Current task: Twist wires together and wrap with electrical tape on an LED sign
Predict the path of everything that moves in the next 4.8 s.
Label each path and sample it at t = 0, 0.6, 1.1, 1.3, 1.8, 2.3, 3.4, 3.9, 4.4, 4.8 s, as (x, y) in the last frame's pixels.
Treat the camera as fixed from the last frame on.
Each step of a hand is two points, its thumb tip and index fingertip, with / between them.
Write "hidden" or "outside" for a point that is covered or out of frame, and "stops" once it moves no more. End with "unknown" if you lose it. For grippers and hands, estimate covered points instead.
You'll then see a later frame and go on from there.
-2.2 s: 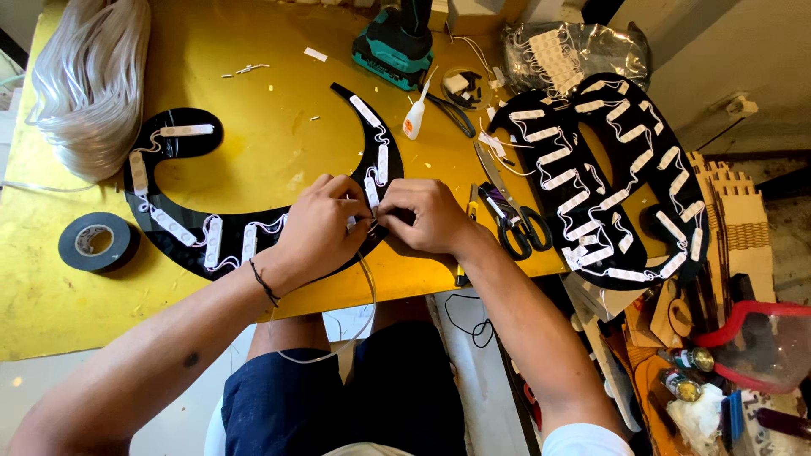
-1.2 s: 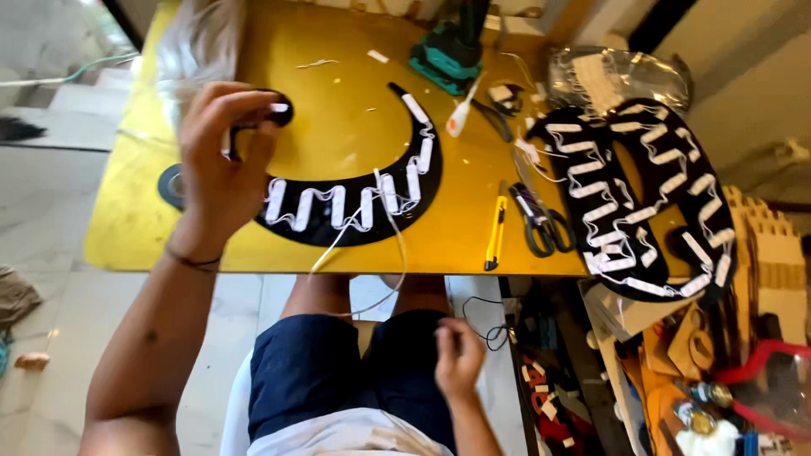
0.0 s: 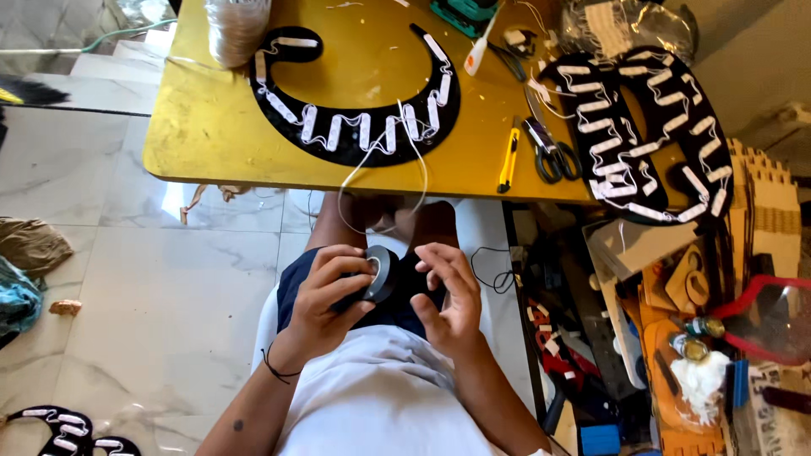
roll of black electrical tape: (378, 274) (385, 289) (378, 294) (376, 296) (359, 300) (356, 298) (355, 286) (343, 289) stops
black-handled scissors: (549, 147) (549, 147) (549, 147) (549, 147) (549, 147) (548, 155) (482, 315) (404, 305) stops
short strip of black tape: hidden hidden (401, 289) (406, 292) (395, 289) (377, 303) hidden hidden hidden hidden
left hand: (377, 303)/(377, 283) (388, 317)/(392, 298) (385, 315)/(385, 280) (386, 310)/(388, 275) (374, 298)/(379, 296) (365, 297)/(368, 296) (352, 270)/(359, 280) (351, 272)/(359, 280) (370, 280)/(366, 292) (377, 288)/(358, 305)
right hand: (415, 300)/(419, 249) (408, 299)/(410, 295) (420, 282)/(420, 286) (423, 287)/(423, 291) (415, 280)/(411, 278) (553, 170)/(565, 154) (456, 332)/(459, 289) (403, 340)/(405, 300) (408, 328)/(396, 298) (412, 326)/(396, 297)

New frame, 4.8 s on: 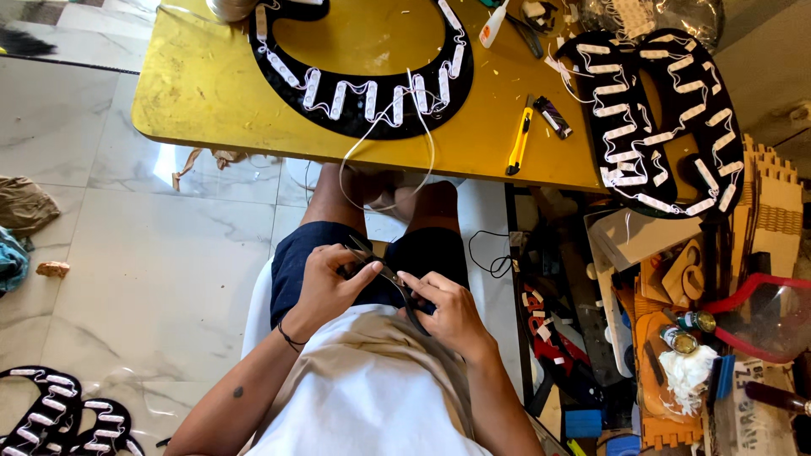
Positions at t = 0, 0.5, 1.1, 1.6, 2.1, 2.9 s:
roll of black electrical tape: (348, 266) (351, 268) (336, 263) (227, 106) (234, 97) (226, 99)
black-handled scissors: (403, 285) (405, 285) (425, 268) (434, 259) (448, 245) (461, 235)
short strip of black tape: hidden hidden (398, 254) (411, 247) (422, 234) (406, 242)
left hand: (380, 263)/(359, 279) (383, 271)/(371, 268) (367, 268)/(357, 255) (237, 101)/(233, 84) (271, 94)/(229, 49) (404, 249)/(401, 254)
right hand: (413, 303)/(398, 273) (414, 303)/(402, 268) (422, 296)/(428, 257) (428, 286)/(442, 248) (437, 272)/(456, 234) (447, 259)/(475, 222)

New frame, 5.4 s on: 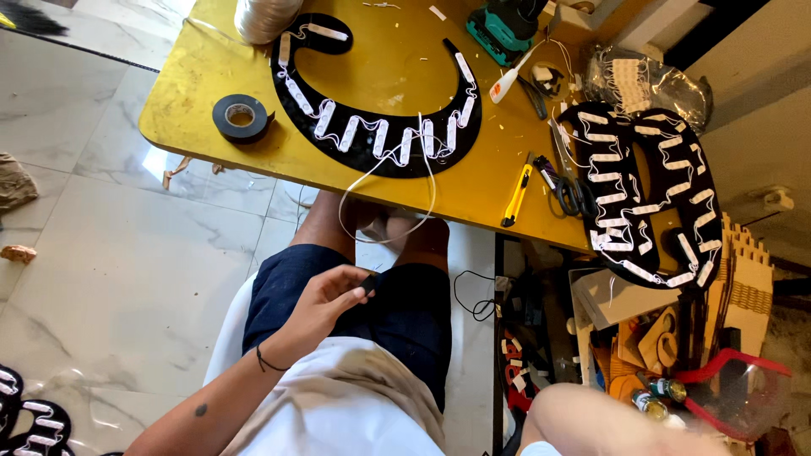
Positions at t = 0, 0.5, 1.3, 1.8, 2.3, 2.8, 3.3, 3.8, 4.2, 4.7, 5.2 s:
short strip of black tape: (371, 282) (414, 246) (508, 148) (457, 143) (454, 146) (451, 146) stops
clear-insulated lead wire: (387, 241) (387, 241) (415, 226) (421, 217) (419, 216) stops
left hand: (366, 290)/(372, 280) (407, 254)/(414, 240) (446, 155)/(447, 145) (445, 156)/(443, 148) (442, 154)/(439, 151) (440, 150)/(435, 152) stops
right hand: (529, 451)/(553, 440) (420, 242)/(415, 235) (508, 156)/(507, 145) (460, 145)/(463, 134) (457, 146)/(460, 138) (452, 146)/(454, 138) (451, 144)/(455, 137) (449, 145)/(451, 138) (451, 144)/(451, 138) (450, 145)/(451, 139) (451, 141)/(455, 119)

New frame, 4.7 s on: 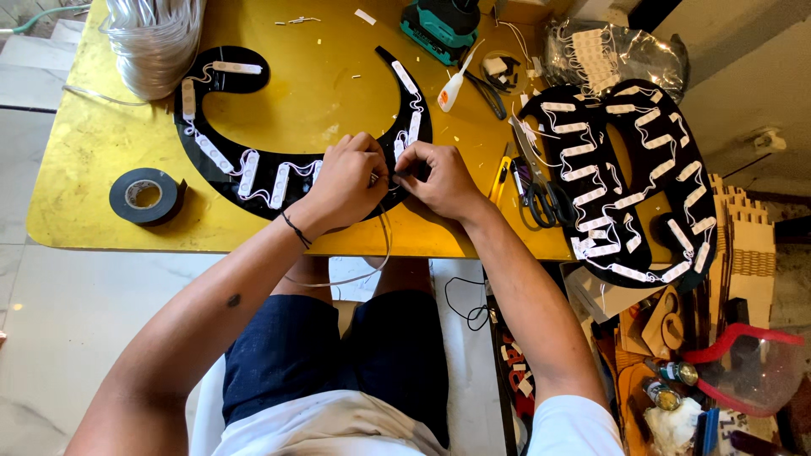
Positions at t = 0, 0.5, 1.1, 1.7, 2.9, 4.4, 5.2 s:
right hand: (396, 178)/(395, 172) (396, 174)/(396, 149) (397, 177)/(398, 177) (396, 179)/(407, 180) (403, 172)/(413, 178) (401, 170)/(403, 169) (400, 178)/(404, 182)

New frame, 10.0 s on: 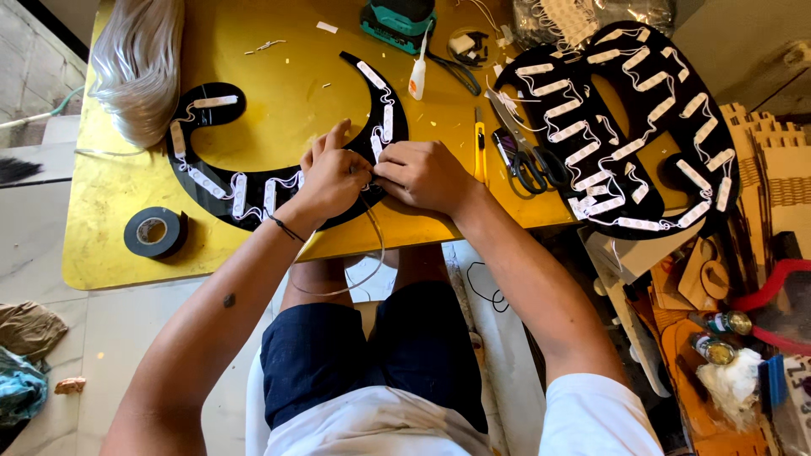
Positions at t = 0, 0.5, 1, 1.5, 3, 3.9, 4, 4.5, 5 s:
left hand: (369, 177)/(374, 174) (372, 182)/(370, 177) (373, 182)/(368, 179) (369, 178)/(369, 177) (370, 178)/(370, 177) (370, 181)/(366, 180) (368, 179)/(365, 179) (368, 169)/(365, 168) (223, 194)/(228, 191)
right hand: (374, 177)/(378, 174) (374, 163)/(381, 167) (374, 154)/(381, 163) (374, 171)/(376, 169) (374, 170)/(378, 172) (374, 169)/(380, 175) (373, 172)/(381, 174) (372, 163)/(376, 166) (395, 136)/(392, 134)

